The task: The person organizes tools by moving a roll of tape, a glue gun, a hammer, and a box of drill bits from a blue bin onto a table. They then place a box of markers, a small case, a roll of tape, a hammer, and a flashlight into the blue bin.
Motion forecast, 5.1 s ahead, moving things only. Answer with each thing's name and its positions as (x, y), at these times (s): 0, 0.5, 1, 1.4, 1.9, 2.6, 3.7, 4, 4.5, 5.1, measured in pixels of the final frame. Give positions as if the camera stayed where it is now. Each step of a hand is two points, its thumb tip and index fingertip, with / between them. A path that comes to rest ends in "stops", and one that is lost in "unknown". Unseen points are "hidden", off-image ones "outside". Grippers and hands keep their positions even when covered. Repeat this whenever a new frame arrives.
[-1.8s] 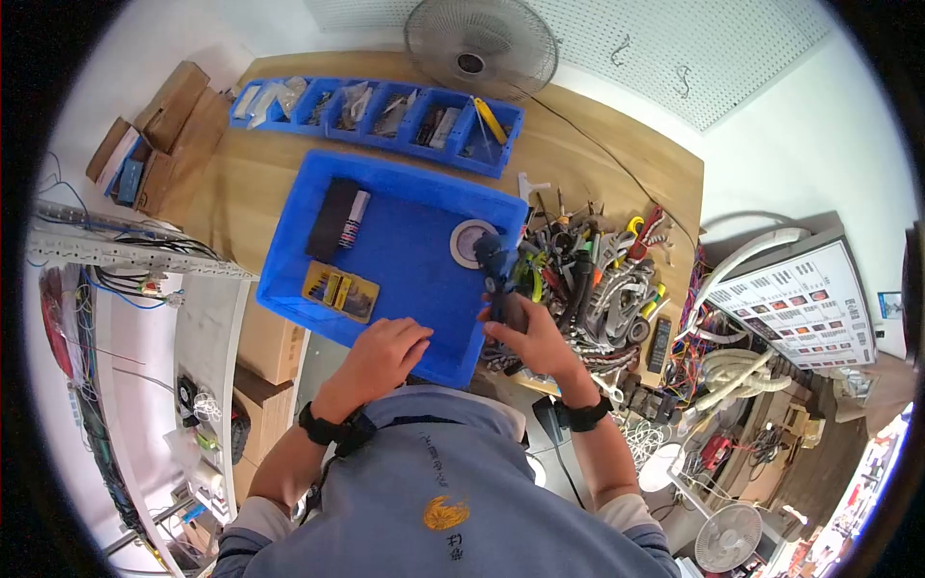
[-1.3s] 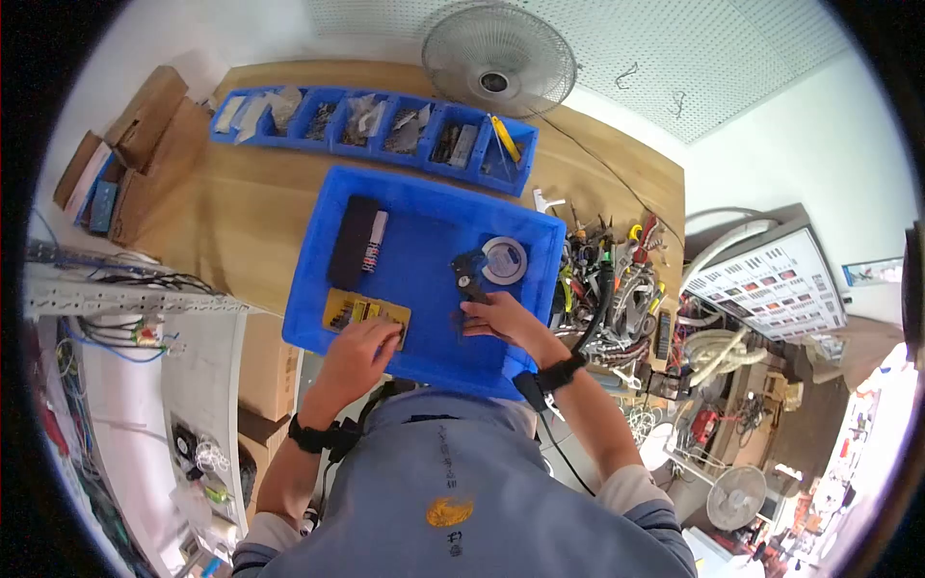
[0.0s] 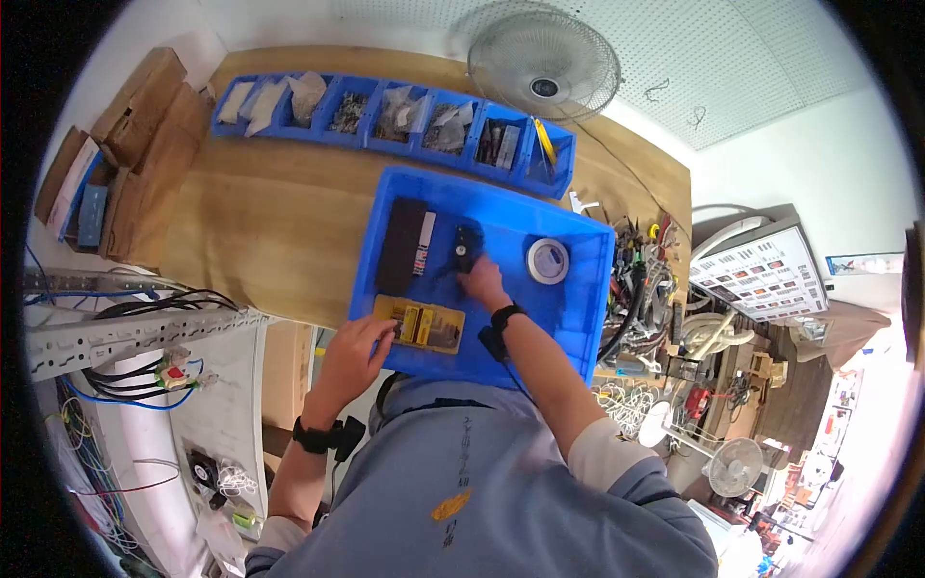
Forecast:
black and teal plier-style tool: (462, 251) (449, 243) stops
claw hammer with black handle: hidden hidden hidden hidden hidden hidden (680, 265) (562, 294) (474, 296) (475, 291)
left hand: (389, 337)/(391, 326) (383, 335)/(385, 325) (381, 338)/(382, 329) (436, 337)/(439, 329) (555, 332)/(556, 324) (613, 348)/(613, 339) (584, 357)/(581, 348) (523, 360)/(520, 349) (428, 358)/(426, 347) (422, 349)/(420, 338)
right hand: (457, 277)/(478, 262) (453, 265)/(459, 259) (442, 267)/(450, 259) (555, 280)/(552, 274) (660, 322)/(659, 321) (639, 277)/(645, 282) (670, 292)/(665, 296) (585, 325)/(593, 327) (485, 314)/(501, 311) (487, 303)/(480, 286)

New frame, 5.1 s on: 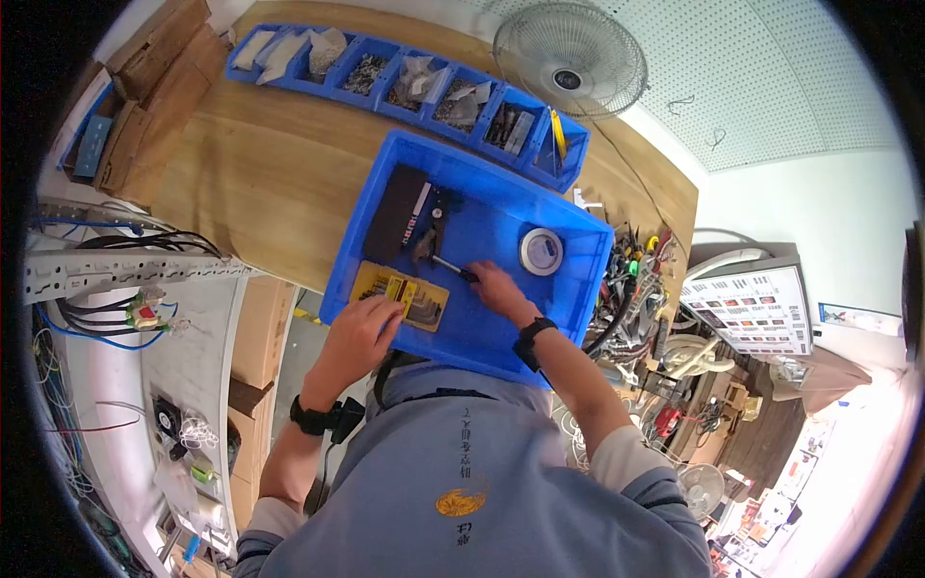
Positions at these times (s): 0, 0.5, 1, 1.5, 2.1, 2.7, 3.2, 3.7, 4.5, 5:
claw hammer with black handle: (462, 272) (467, 272) (461, 274) (459, 264) (463, 270) (495, 256) (481, 254) (469, 251) (488, 280) (462, 266)
right hand: (473, 286)/(468, 267) (468, 281)/(476, 269) (459, 281)/(469, 277) (462, 273)/(462, 257) (468, 280)/(464, 268) (491, 262)/(497, 257) (473, 247)/(474, 251) (460, 254)/(470, 249) (493, 290)/(486, 278) (467, 273)/(458, 264)

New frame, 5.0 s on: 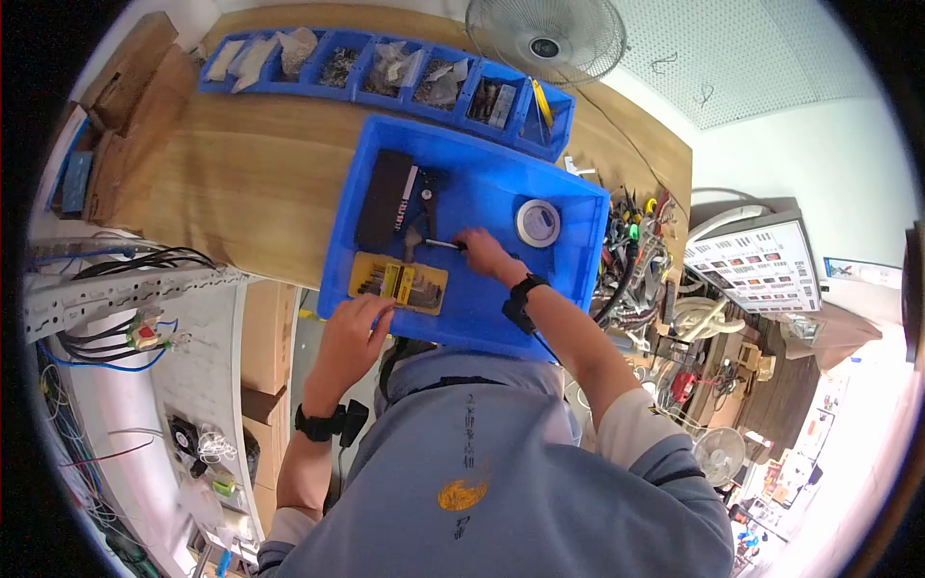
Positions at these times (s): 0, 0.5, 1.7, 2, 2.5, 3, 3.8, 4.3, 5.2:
claw hammer with black handle: (458, 246) (455, 238) (458, 250) (454, 259) (447, 253) (451, 256) (498, 282) (492, 306) (471, 239)
right hand: (464, 253)/(454, 244) (463, 247)/(452, 237) (458, 258)/(459, 250) (451, 259)/(458, 257) (444, 251)/(452, 256) (447, 258)/(449, 251) (493, 287)/(493, 283) (493, 316)/(484, 304) (463, 237)/(465, 236)

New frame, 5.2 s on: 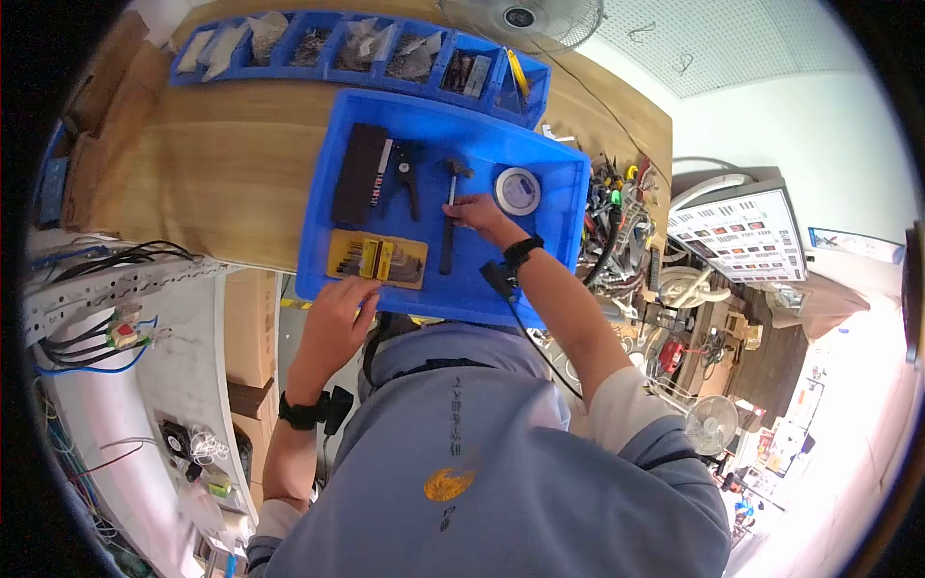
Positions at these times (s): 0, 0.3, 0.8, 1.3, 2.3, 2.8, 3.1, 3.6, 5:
black corrugated hose: (607, 247) (607, 247) (607, 247) (607, 247) (629, 256) (646, 222) (540, 228) (463, 272) (460, 289)
left hand: (374, 300)/(374, 287) (362, 309)/(361, 298) (360, 306)/(359, 295) (375, 298)/(375, 286) (571, 289)/(567, 279) (502, 292)/(495, 280) (448, 283)/(440, 270) (345, 270)/(345, 257) (408, 245)/(415, 234)
right hand: (442, 207)/(443, 207) (442, 205)/(454, 201) (448, 199)/(458, 199) (461, 185)/(465, 181) (614, 256)/(621, 255) (629, 256)/(630, 237) (554, 275)/(554, 247) (478, 287)/(477, 270) (576, 307)/(575, 305)

